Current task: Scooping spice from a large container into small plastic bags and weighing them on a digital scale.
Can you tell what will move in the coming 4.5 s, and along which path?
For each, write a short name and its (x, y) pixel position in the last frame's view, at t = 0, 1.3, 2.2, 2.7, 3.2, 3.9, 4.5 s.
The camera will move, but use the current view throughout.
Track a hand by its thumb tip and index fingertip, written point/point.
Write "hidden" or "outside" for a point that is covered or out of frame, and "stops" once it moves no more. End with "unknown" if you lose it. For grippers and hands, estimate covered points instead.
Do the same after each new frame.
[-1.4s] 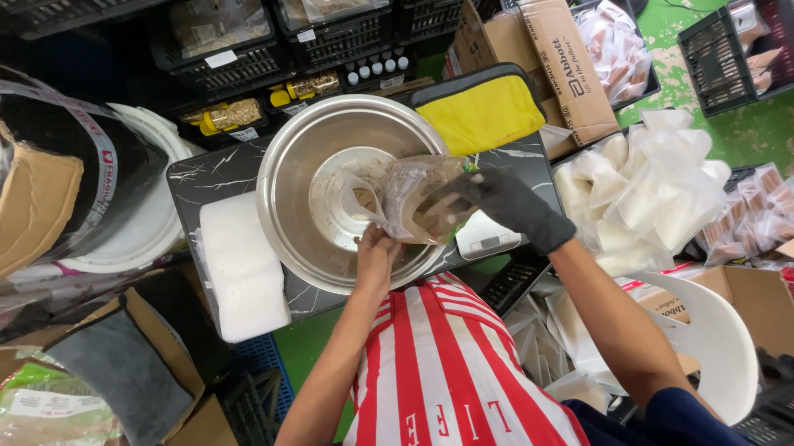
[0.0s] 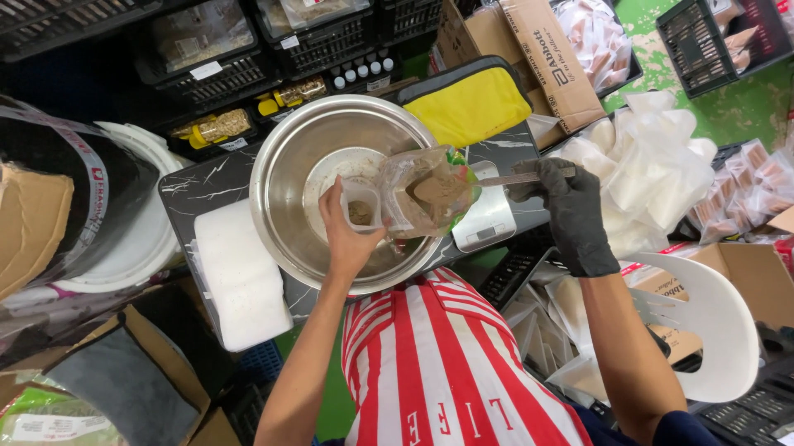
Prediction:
small clear plastic bag: (361, 208) (344, 207) (344, 200) (349, 200) (353, 202) (365, 207) (339, 208)
metal spoon: (478, 183) (464, 193) (435, 195) (465, 186) (471, 186) (403, 189) (351, 227)
left hand: (388, 220)/(337, 176) (387, 228)/(311, 201) (369, 220)/(367, 224) (389, 214)/(301, 180) (382, 212)/(326, 169) (378, 240)/(336, 177) (359, 225)/(313, 174)
right hand: (533, 157)/(523, 166) (490, 192)/(483, 198) (433, 194)/(431, 198) (483, 168)/(478, 172) (525, 161)/(513, 166) (425, 164)/(424, 168) (366, 255)/(367, 235)

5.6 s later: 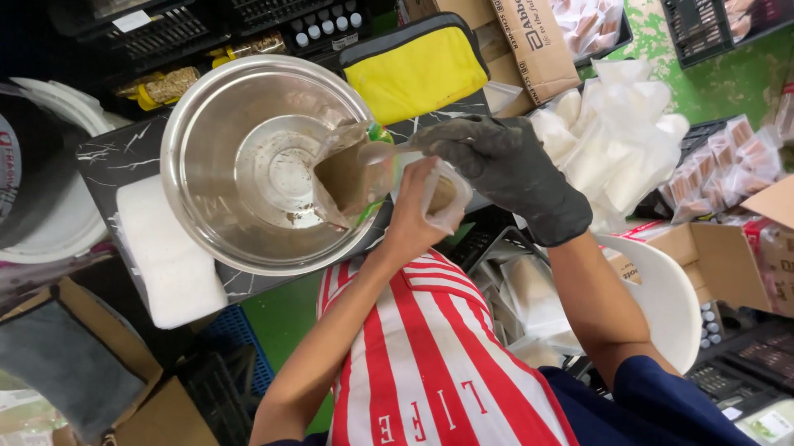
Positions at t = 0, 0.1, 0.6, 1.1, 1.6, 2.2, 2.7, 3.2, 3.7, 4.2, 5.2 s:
small clear plastic bag: (444, 197) (441, 189) (428, 186) (435, 184) (440, 225) (226, 214) (249, 191) (256, 186) (262, 181) (245, 205) (427, 179)
metal spoon: (407, 147) (395, 150) (385, 152) (384, 143) (377, 134) (372, 151) (369, 164) (399, 175) (277, 203) (309, 170) (424, 174)
left hand: (461, 213)/(438, 158) (460, 208)/(437, 166) (409, 211)/(400, 173) (455, 228)/(417, 149) (455, 264)/(435, 177) (262, 229)/(191, 172) (276, 206)/(221, 151) (281, 203)/(226, 147) (297, 200)/(218, 146) (274, 221)/(218, 160) (448, 282)/(435, 209)
right hand: (430, 139)/(432, 127) (421, 142)/(417, 132) (404, 155)/(401, 135) (405, 147)/(401, 127) (403, 123)/(399, 119) (347, 156)/(350, 153) (415, 156)/(403, 152) (464, 176)/(452, 173) (290, 218)/(296, 213) (390, 224)/(360, 215) (461, 186)/(463, 186)

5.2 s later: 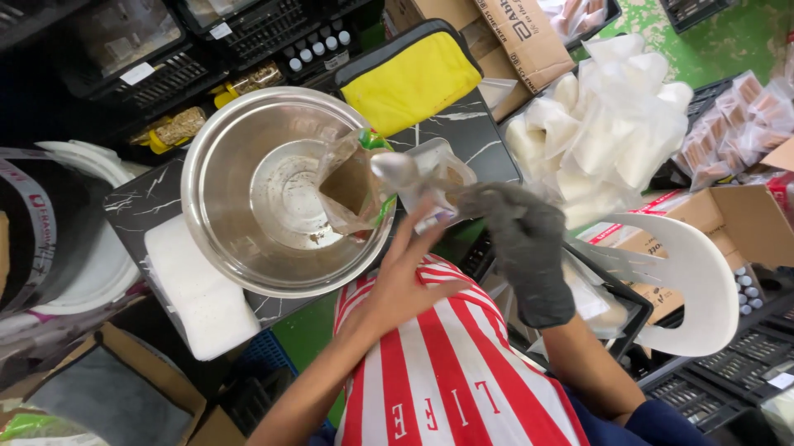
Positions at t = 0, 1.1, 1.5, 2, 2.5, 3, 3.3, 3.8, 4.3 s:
small clear plastic bag: (439, 177) (439, 177) (453, 195) (390, 281) (245, 240) (212, 245) (218, 242) (251, 245) (459, 223)
metal spoon: (434, 183) (402, 159) (421, 161) (435, 158) (353, 213) (280, 253) (287, 247) (342, 231) (509, 171)
left hand: (472, 284)/(449, 214) (394, 263)/(402, 252) (476, 224)/(432, 136) (434, 298)/(391, 221) (316, 235)/(236, 189) (306, 234)/(210, 182) (310, 232)/(217, 182) (326, 242)/(239, 183) (484, 247)/(459, 185)
right hand: (472, 190)/(473, 189) (440, 156)/(431, 154) (465, 149)/(457, 146) (481, 138)/(474, 140) (429, 205)/(412, 217) (318, 269)/(318, 265) (326, 264)/(330, 260) (390, 228)/(390, 228) (624, 167)/(598, 172)

